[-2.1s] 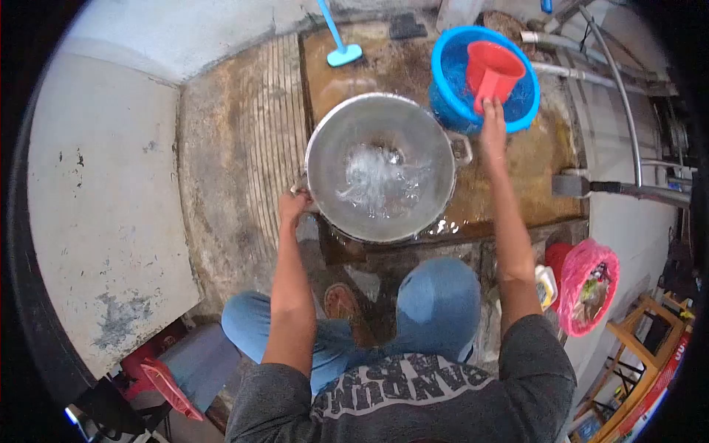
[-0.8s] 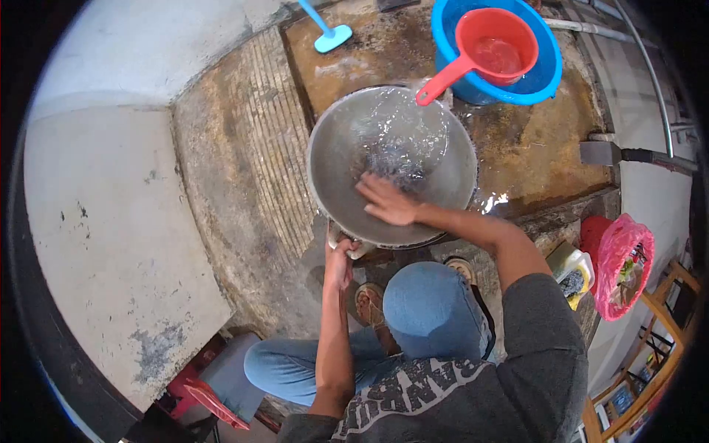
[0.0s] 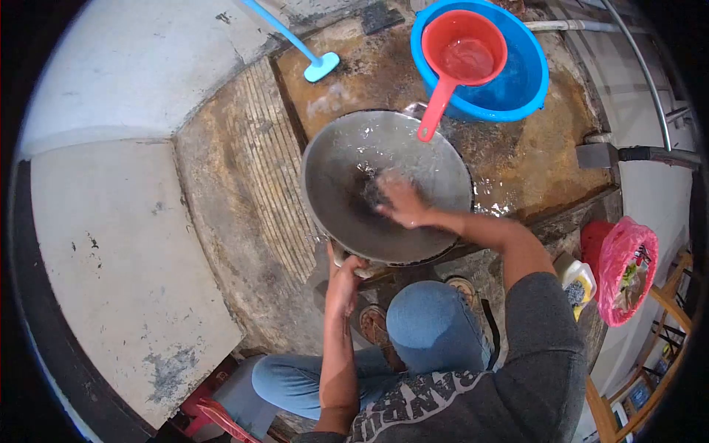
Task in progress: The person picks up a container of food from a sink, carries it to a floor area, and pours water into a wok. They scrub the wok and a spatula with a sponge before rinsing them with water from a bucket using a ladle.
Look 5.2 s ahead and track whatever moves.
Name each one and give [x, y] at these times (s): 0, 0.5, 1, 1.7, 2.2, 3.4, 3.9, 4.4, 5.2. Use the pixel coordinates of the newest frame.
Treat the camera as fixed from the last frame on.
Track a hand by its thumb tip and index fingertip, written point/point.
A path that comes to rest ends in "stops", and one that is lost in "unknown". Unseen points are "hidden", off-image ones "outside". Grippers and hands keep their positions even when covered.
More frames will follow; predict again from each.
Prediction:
metal wok: [387, 187] [386, 186] [384, 186] [381, 188] [355, 188] [324, 195] [299, 212] [299, 202] [357, 179]
red plastic water ladle: [462, 51] [462, 51] [462, 51] [462, 51] [485, 63] [490, 63] [340, 100] [467, 99] [440, 35]
left hand: [360, 264]/[343, 236] [361, 262]/[344, 235] [354, 261]/[331, 229] [330, 237]/[311, 213] [298, 188]/[297, 139] [382, 210]/[412, 155] [395, 231]/[415, 182] [366, 222]/[365, 174] [305, 162]/[336, 120]
right hand: [378, 207]/[378, 178] [385, 175]/[387, 148] [333, 171]/[331, 140] [384, 177]/[382, 163] [471, 82]/[451, 92] [552, 133]/[538, 127] [468, 191]/[467, 161] [547, 186]/[545, 180] [519, 111]/[481, 106]

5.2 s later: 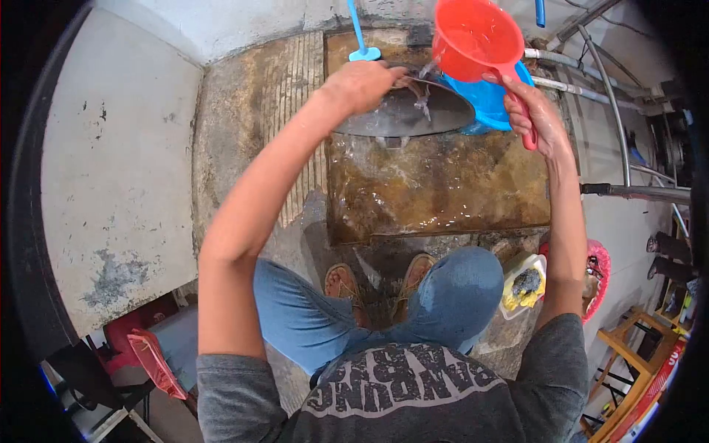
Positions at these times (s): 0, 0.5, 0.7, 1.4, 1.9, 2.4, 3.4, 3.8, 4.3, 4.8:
metal wok: [401, 106] [345, 108] [333, 107] [322, 129] [301, 142] [305, 137] [317, 157] [350, 180] [371, 189] [364, 169]
red plastic water ladle: [479, 42] [504, 91] [505, 97] [493, 93] stops
yellow sponge: [518, 297] [518, 297] [518, 297] [518, 297] [523, 292] [527, 287] [532, 277] [536, 278] [422, 174] [351, 215]
left hand: [375, 82]/[402, 68] [323, 44]/[340, 37] [304, 42]/[310, 35] [221, 102]/[229, 100] [215, 188]/[218, 183] [231, 183]/[236, 180] [233, 165]/[224, 139] [266, 217]/[269, 212] [311, 236]/[314, 222] [313, 221]/[290, 191]
right hand: [506, 79]/[488, 80] [509, 95]/[497, 102] [529, 119]/[502, 117] [521, 290]/[534, 274] [511, 289]/[525, 275] [523, 289]/[536, 274] [525, 282]/[535, 269] [535, 286]/[543, 271] [421, 184]/[415, 161] [358, 219]/[347, 200]

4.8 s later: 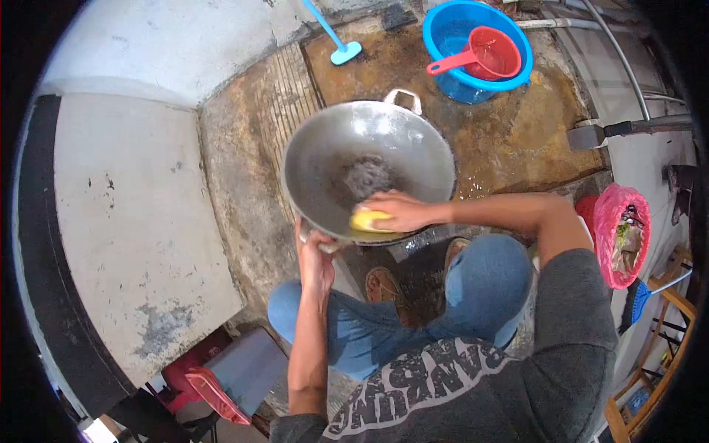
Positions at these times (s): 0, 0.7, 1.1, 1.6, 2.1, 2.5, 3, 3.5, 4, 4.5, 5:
metal wok: [369, 172] [350, 160] [362, 154] [369, 146] [367, 142] [359, 144] [337, 151] [346, 147] [353, 152] [381, 166] [368, 148]
yellow sponge: [370, 220] [388, 174] [310, 180] [336, 92] [297, 169] [383, 103] [397, 148] [356, 203] [400, 182] [303, 143] [380, 114]
left hand: [329, 239]/[302, 213] [316, 241]/[291, 213] [325, 232]/[297, 203] [341, 240]/[305, 208] [333, 222]/[304, 196] [325, 234]/[293, 198] [315, 225]/[281, 199] [319, 218]/[288, 195] [313, 231]/[285, 204] [334, 236]/[311, 207] [327, 229]/[299, 196]
right hand: [377, 223]/[363, 206] [394, 179]/[375, 170] [321, 189]/[312, 168] [331, 109]/[335, 86] [305, 178]/[296, 152] [385, 118]/[371, 103] [400, 159]/[384, 149] [357, 218]/[344, 195] [407, 188]/[389, 179] [307, 158]/[298, 135] [377, 134]/[368, 114]

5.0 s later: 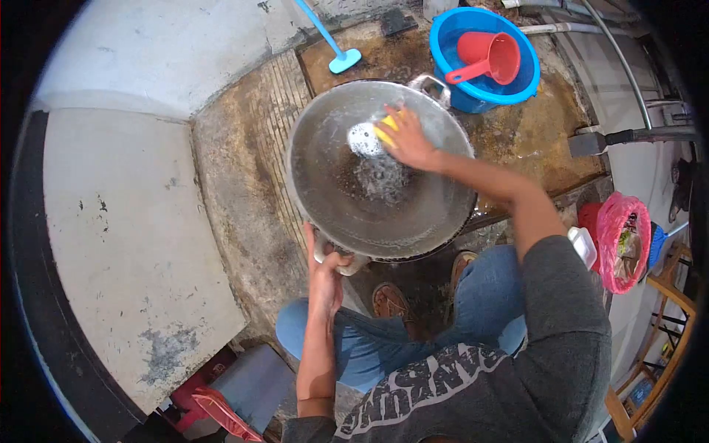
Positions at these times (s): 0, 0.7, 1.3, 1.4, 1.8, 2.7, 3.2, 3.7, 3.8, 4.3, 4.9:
metal wok: [381, 169] [381, 161] [380, 177] [376, 175] [358, 170] [375, 176] [375, 176] [370, 164] [370, 165] [363, 174] [374, 173]
red plastic water ladle: [489, 56] [489, 56] [489, 56] [489, 56] [489, 56] [489, 56] [489, 56] [489, 56] [489, 56] [487, 53] [471, 48]
yellow sponge: [387, 128] [338, 124] [339, 110] [370, 128] [356, 232] [424, 190] [461, 199] [593, 261] [600, 259] [631, 292] [631, 292]
left hand: [342, 257]/[308, 221] [345, 252]/[310, 218] [337, 259]/[306, 224] [332, 257]/[302, 223] [332, 250]/[297, 222] [321, 259]/[290, 230] [324, 256]/[294, 224] [317, 247]/[283, 214] [319, 248]/[284, 215] [319, 256]/[283, 227] [323, 244]/[291, 213]
right hand: [384, 150]/[375, 129] [339, 143]/[336, 115] [351, 128]/[335, 105] [381, 140]/[362, 122] [359, 240]/[344, 222] [412, 206]/[392, 192] [435, 199]/[420, 175] [577, 261]/[590, 245] [579, 248]/[593, 232] [484, 44]/[471, 39] [483, 67]/[489, 61]

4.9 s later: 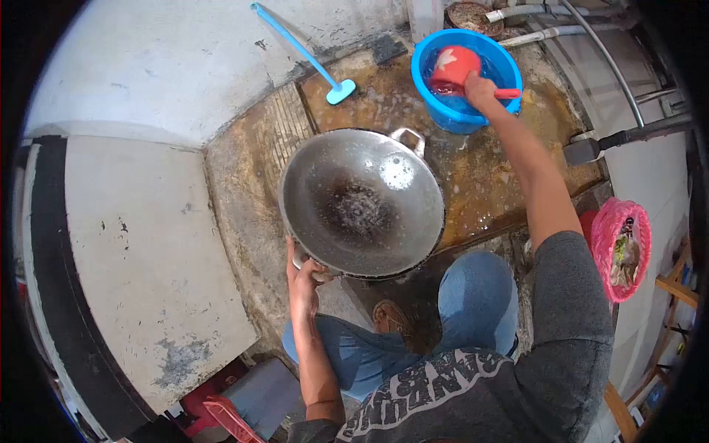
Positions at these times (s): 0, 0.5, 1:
metal wok: [361, 203] [368, 199] [384, 185]
red plastic water ladle: [456, 70] [459, 67] [327, 69]
left hand: [316, 266]/[291, 239] [301, 219]/[290, 191] [316, 141]/[317, 141]
right hand: [468, 88]/[474, 81] [474, 77]/[478, 91] [340, 96]/[344, 115]

